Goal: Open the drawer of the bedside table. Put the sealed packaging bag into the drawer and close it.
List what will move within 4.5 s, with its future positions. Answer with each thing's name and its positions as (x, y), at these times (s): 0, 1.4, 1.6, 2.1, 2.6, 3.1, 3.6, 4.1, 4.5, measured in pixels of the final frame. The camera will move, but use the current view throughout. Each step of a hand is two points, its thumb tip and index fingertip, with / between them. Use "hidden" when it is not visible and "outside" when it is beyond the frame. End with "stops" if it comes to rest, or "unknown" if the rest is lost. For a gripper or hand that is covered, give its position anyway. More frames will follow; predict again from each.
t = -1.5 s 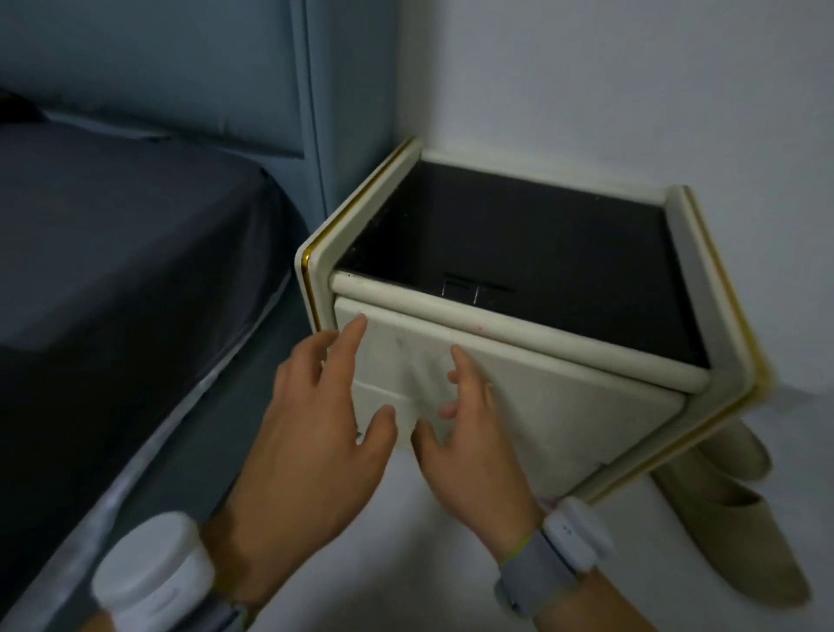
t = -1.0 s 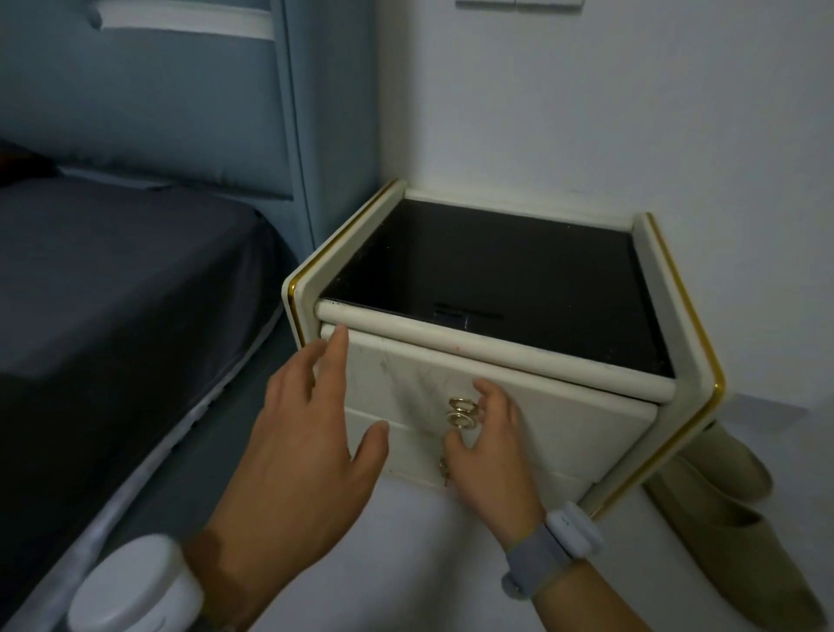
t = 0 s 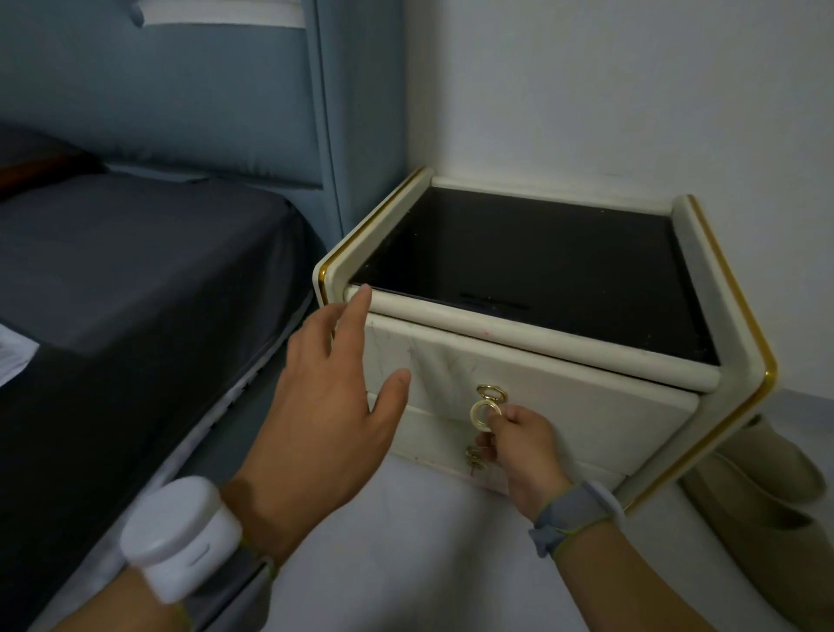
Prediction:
cream wooden drawer with gold ring pull: (506, 391) (480, 493) (480, 496) (476, 488) stops
white sealed bag with black item: (13, 352) (13, 352) (13, 352) (13, 352) (13, 352) (13, 352) outside (3, 326) (79, 292)
left hand: (408, 364)/(366, 271) (427, 365)/(386, 267) (423, 363)/(382, 266) (390, 354)/(349, 263) (50, 362)/outside outside outside outside outside
right hand: (486, 413)/(480, 418) (447, 565)/(448, 563) (436, 555)/(431, 539) (410, 472)/(434, 488) (224, 369)/(234, 294) outside outside outside outside/(11, 292)

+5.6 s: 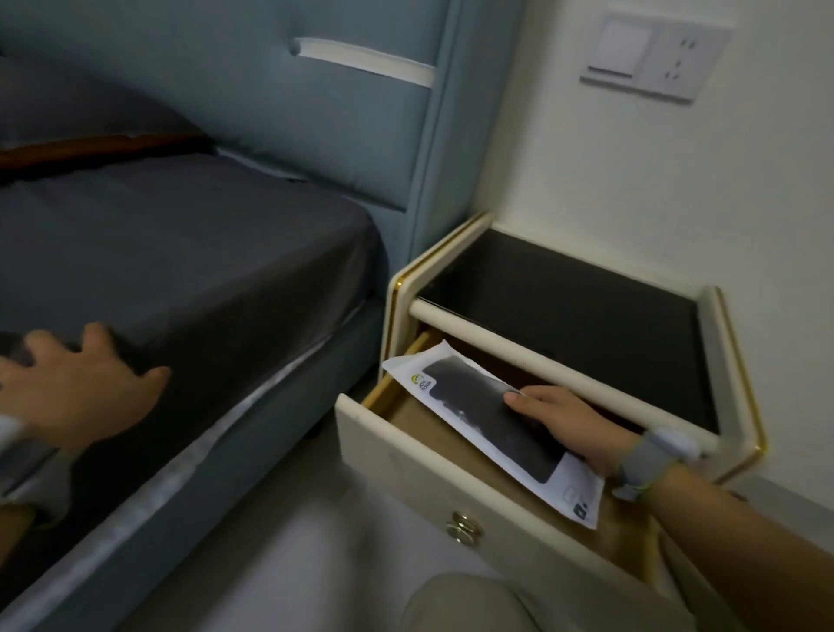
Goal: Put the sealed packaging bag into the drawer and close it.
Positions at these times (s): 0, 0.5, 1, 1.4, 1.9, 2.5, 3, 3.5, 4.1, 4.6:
white sealed bag with black item: (495, 424) (524, 433) (514, 415) (508, 403) (523, 400) stops
white sealed bag with gray and yellow item: outside outside outside outside outside outside outside outside outside (151, 246)
right hand: (504, 393)/(502, 421) (532, 415)/(529, 414) (524, 404)/(535, 389) (524, 392)/(540, 393) (430, 376)/(433, 341) (211, 297)/(225, 245) outside outside outside (169, 286)/(177, 283)

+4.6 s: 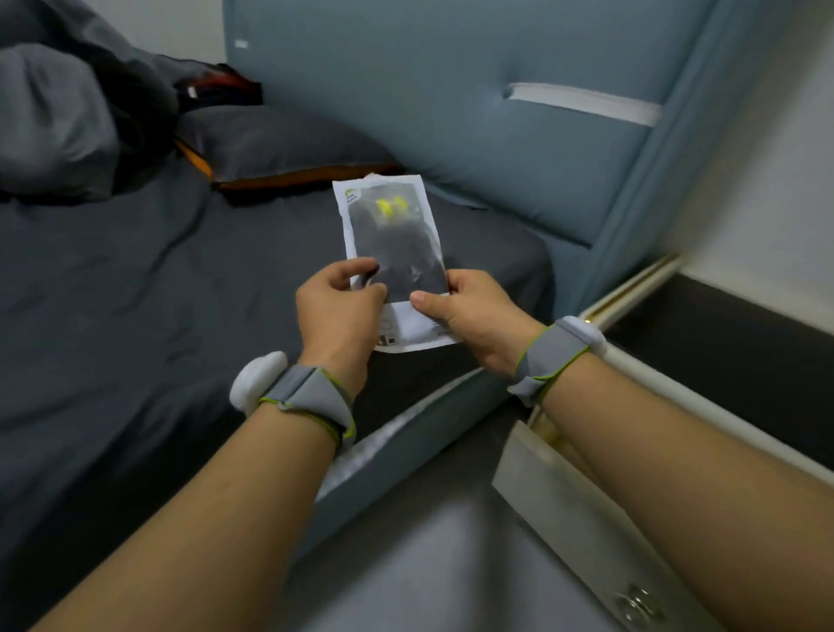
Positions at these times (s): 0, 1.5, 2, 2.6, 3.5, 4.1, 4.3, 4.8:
cream wooden drawer with gold ring pull: (612, 534) (612, 534) (612, 534) (612, 534) (612, 534) (687, 605) (689, 606) (710, 615)
white sealed bag with gray and yellow item: (396, 261) (735, 530) (751, 557) (761, 575) outside stops
left hand: (384, 287)/(381, 261) (731, 529)/(746, 540) (714, 536)/(725, 548) (708, 534)/(713, 543) (692, 536)/(666, 578) (711, 535)/(677, 559) (710, 535)/(684, 561) (726, 514)/(707, 533)
right hand: (412, 297)/(413, 294) (727, 518)/(705, 511) (714, 533)/(699, 516) (711, 543)/(704, 511) (723, 597)/(692, 610) (685, 599)/outside (687, 600)/(727, 626) (696, 577)/(737, 607)

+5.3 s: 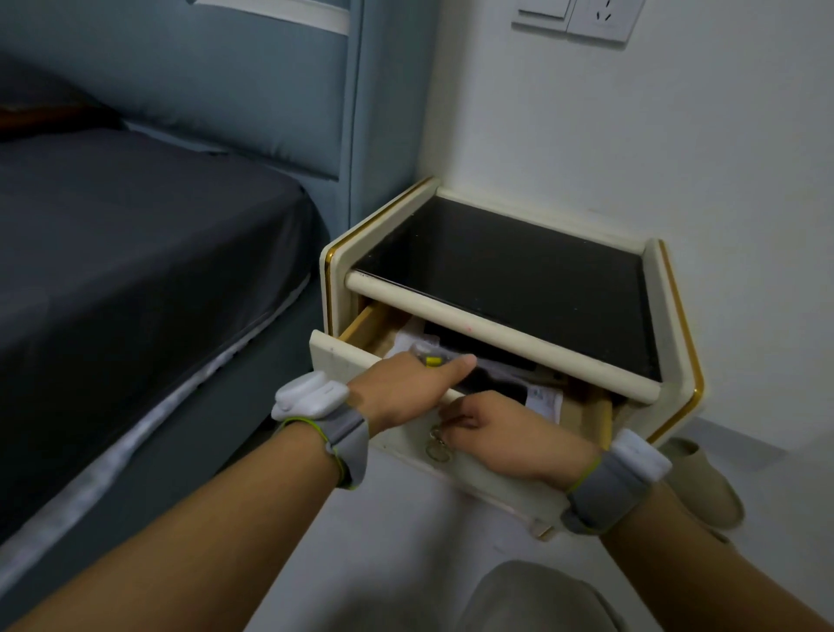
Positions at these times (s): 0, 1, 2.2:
cream wooden drawer with gold ring pull: (463, 437) (473, 404) (476, 372)
left hand: (488, 351)/(455, 363) (482, 328)/(459, 352) (459, 312)/(462, 347)
right hand: (445, 431)/(440, 437) (460, 426)/(448, 399) (479, 395)/(469, 365)

